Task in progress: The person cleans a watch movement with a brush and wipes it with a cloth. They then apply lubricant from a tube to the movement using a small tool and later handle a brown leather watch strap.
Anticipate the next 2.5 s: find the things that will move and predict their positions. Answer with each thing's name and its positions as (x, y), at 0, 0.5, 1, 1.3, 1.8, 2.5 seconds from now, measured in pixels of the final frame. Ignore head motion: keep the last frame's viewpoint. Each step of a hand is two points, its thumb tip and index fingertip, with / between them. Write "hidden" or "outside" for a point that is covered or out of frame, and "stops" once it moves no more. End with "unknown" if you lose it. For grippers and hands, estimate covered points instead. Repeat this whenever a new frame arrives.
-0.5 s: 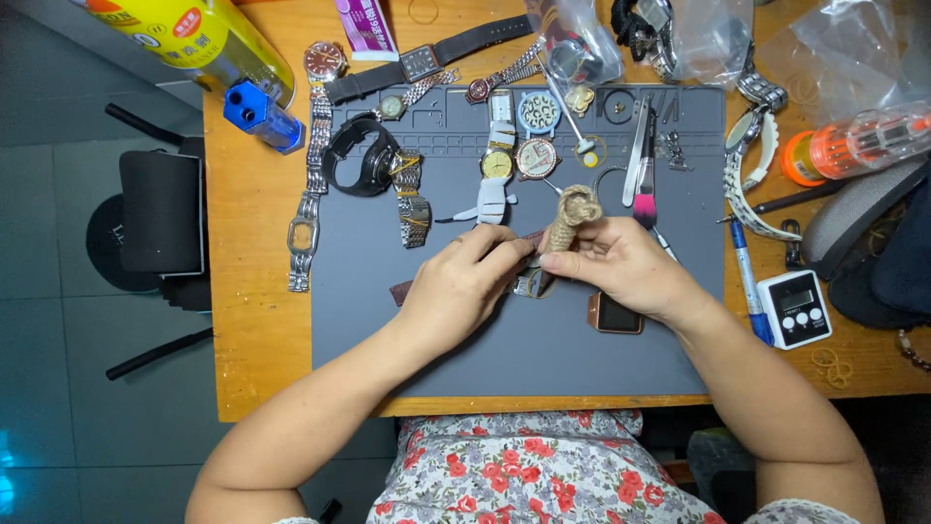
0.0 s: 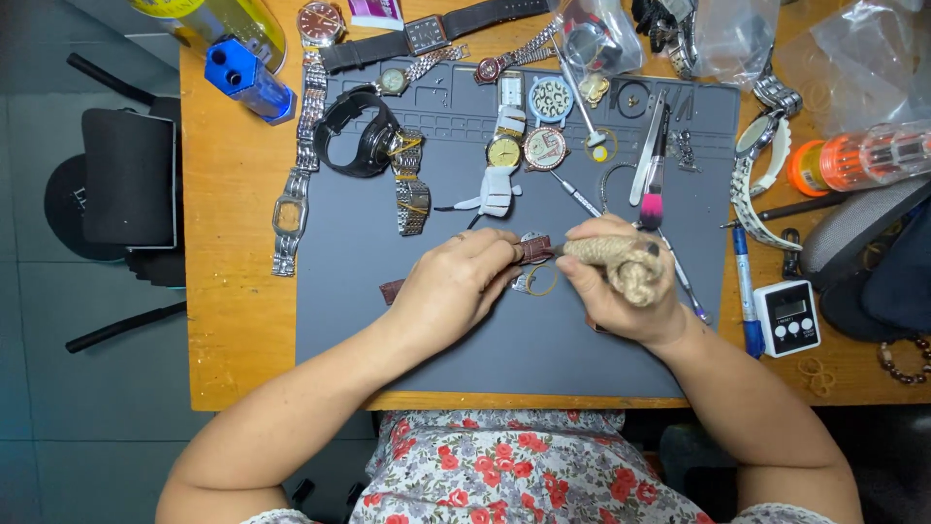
twine-wrapped hand tool: (611, 259) (606, 259) (603, 257) (597, 261) (592, 259) (584, 256)
left hand: (514, 265)/(516, 263) (520, 266)/(515, 263) (517, 264)/(515, 262) (517, 267)/(518, 256) (519, 270)/(525, 225) (522, 269)/(527, 227)
right hand: (558, 254)/(570, 249) (554, 253)/(567, 250) (551, 253)/(561, 246) (550, 252)/(560, 246) (546, 249)/(555, 243) (542, 251)/(551, 244)

